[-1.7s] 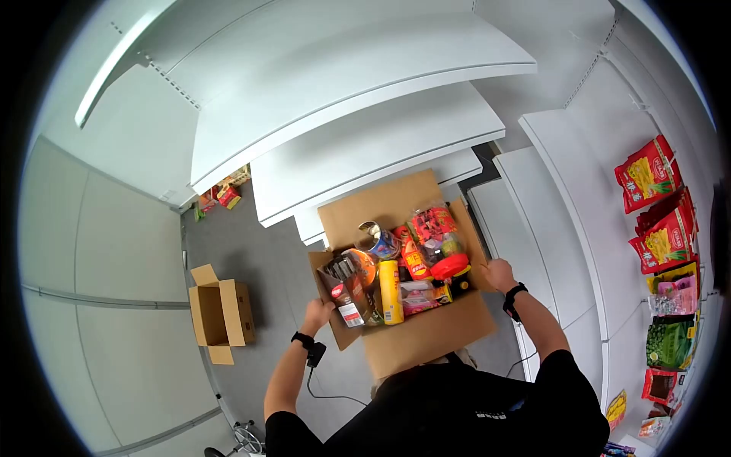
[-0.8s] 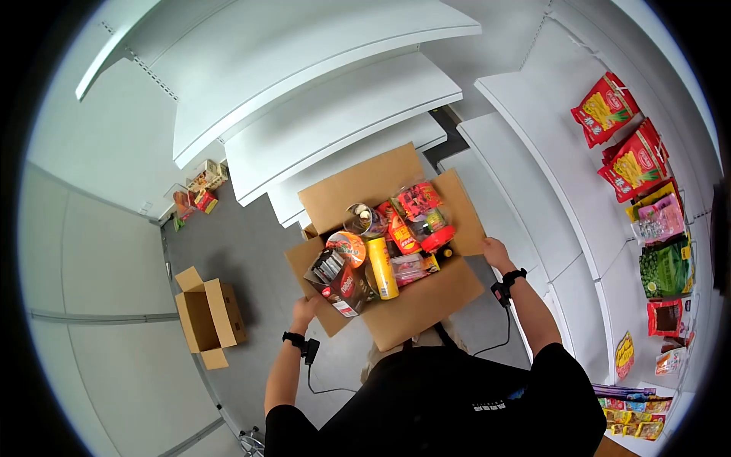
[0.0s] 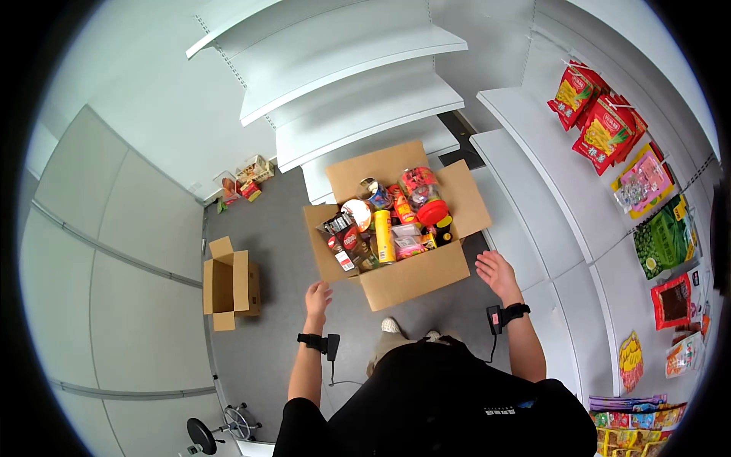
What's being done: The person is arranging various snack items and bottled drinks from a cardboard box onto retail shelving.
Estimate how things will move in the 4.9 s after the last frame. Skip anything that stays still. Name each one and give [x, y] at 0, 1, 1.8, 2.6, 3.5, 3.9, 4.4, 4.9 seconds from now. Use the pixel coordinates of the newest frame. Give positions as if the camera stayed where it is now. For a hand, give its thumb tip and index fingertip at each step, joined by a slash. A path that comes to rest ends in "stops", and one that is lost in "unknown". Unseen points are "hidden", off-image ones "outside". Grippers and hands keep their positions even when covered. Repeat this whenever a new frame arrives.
brown Nabati wafer box: [346, 241] [346, 241] [348, 240] [344, 244] [271, 227] [224, 179] [162, 52] [188, 15]
left hand: [325, 283]/[325, 281] [339, 271]/[338, 274] [346, 245]/[342, 249] [334, 263]/[329, 248] [251, 250]/[247, 234] [199, 204]/[198, 184] [177, 165]/[182, 153] [168, 120]/[173, 112]
right hand: [494, 250]/[483, 253] [469, 252]/[460, 254] [449, 254]/[441, 253] [413, 264]/[410, 261] [260, 243]/[262, 224] [214, 191]/[217, 181] [150, 54]/[163, 40] [180, 14]/[191, 1]

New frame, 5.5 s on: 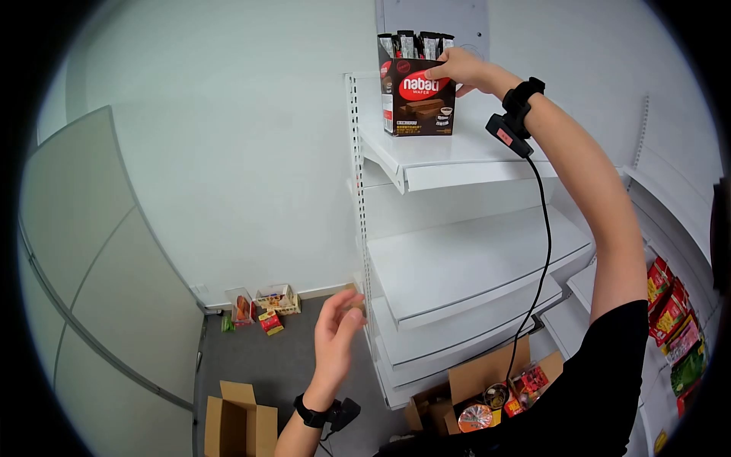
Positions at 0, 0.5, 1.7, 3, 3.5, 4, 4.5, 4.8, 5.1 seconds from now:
clear candy jar with red lid: [533, 383] [533, 383] [533, 383] [533, 383] [533, 383] [533, 383] [532, 387] [521, 391] [533, 386]
left hand: [355, 312]/[354, 291] [356, 297]/[354, 277] [320, 439]/[320, 422] outside outside [517, 434]/[514, 434] [504, 445]/[499, 445] [510, 449]/[504, 449] [512, 451]/[507, 452]
right hand: [427, 76]/[437, 67] [426, 72]/[438, 66] [525, 248]/[535, 203] outside [603, 453]/[595, 452] [583, 417]/[575, 419] [547, 408]/[544, 404] [529, 417]/[528, 411] [544, 405]/[542, 405]

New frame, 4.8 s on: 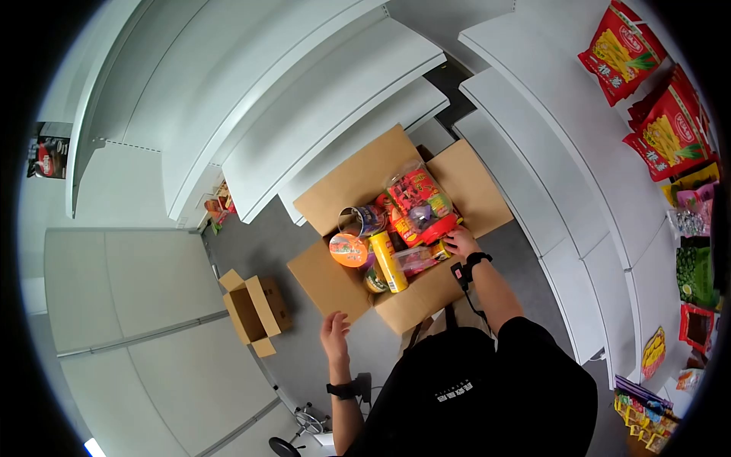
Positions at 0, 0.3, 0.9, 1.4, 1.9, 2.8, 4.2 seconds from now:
clear candy jar with red lid: [424, 203] [423, 202] [423, 207] [413, 220] [427, 280] [257, 336] [90, 233]
left hand: [339, 315]/[341, 312] [344, 319]/[347, 316] [337, 340]/[341, 336] [315, 387]/[319, 382] [303, 378]/[308, 373] [236, 329]/[263, 314] [99, 240]/[107, 224]
right hand: [446, 239]/[444, 229] [449, 229]/[448, 229] [451, 235]/[450, 235] [429, 236]/[432, 228] [441, 272]/[445, 260] [189, 375]/[190, 362] unknown

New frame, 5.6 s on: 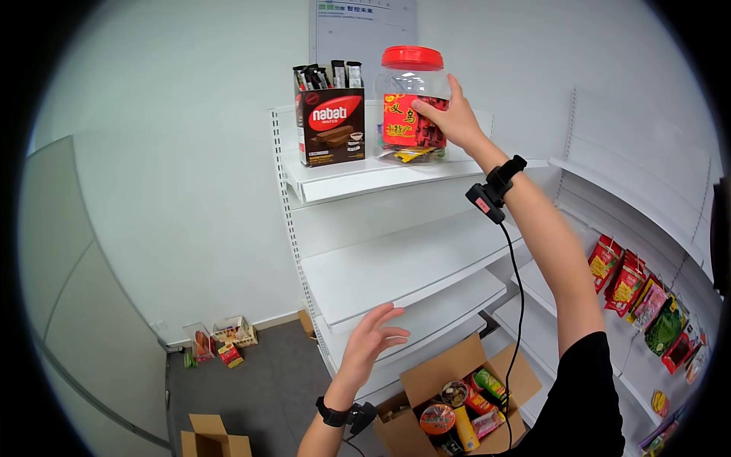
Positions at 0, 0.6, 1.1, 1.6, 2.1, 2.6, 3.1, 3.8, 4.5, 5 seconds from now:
clear candy jar with red lid: [412, 105] [399, 104] [395, 104] [390, 113] stops
left hand: [376, 331]/[391, 305] [395, 350]/[400, 327] [390, 350]/[397, 331] [437, 365]/[440, 355] [434, 425]/[431, 422] outside outside outside [468, 423]/[454, 415] [460, 406]/[450, 400]
right hand: [413, 105]/[451, 79] [401, 108]/[436, 80] [406, 111]/[430, 93] [528, 234]/[517, 221] [552, 383]/[546, 382] [557, 430]/[551, 430] outside [565, 454]/[559, 454] [575, 403]/[571, 404] [580, 396]/[576, 398]

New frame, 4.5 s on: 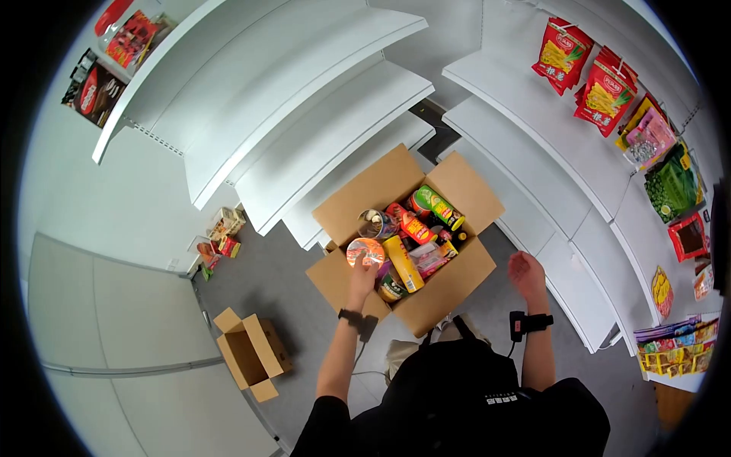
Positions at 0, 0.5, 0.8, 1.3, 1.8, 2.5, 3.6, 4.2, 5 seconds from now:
clear tub with blue label: [376, 224] [378, 225] [379, 218] [367, 202] [318, 216] [227, 160] outside outside [160, 3]
left hand: [376, 264]/[364, 254] [383, 239]/[374, 232] [381, 229]/[375, 229] [363, 217]/[360, 214] [314, 230]/[313, 222] [245, 228]/[234, 208] [229, 239]/[223, 228] [233, 249]/[230, 242] [238, 241]/[235, 234]
right hand: [526, 254]/[520, 254] [536, 244]/[530, 244] [535, 246]/[529, 247] [430, 217]/[434, 202] [339, 228]/[340, 184] [260, 146]/[258, 125] unknown

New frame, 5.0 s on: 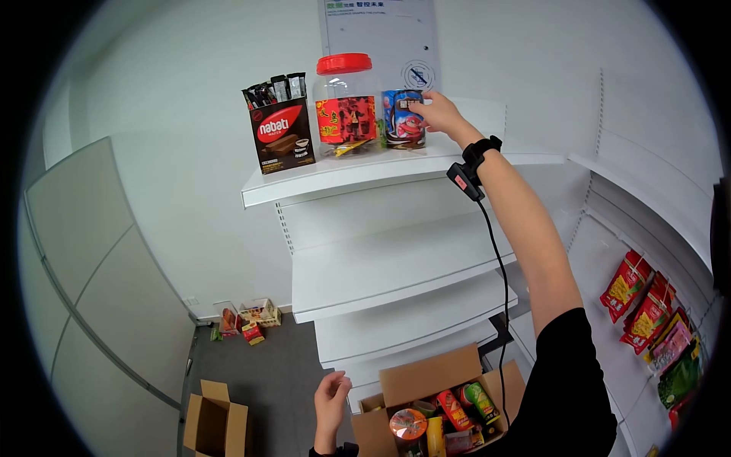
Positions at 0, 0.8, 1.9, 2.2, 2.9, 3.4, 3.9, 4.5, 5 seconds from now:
square candy tub with red label: [460, 441] [460, 441] [461, 440] [458, 446] [480, 421] [458, 426] [425, 403] [426, 391] [445, 383]
left hand: [347, 383]/[344, 374] [370, 396]/[369, 390] [394, 430]/[393, 427] [399, 433]/[397, 430] [421, 422]/[420, 419] [440, 412]/[439, 405] [404, 404]/[399, 400] [404, 404]/[397, 407] [420, 405]/[418, 406]
right hand: [408, 106]/[420, 101] [512, 245]/[499, 238] [471, 427]/[468, 430] [466, 430]/[464, 433] [501, 417]/[494, 410] [478, 412]/[464, 404] [457, 407]/[446, 404] [441, 409]/[440, 401] [461, 404]/[463, 393]

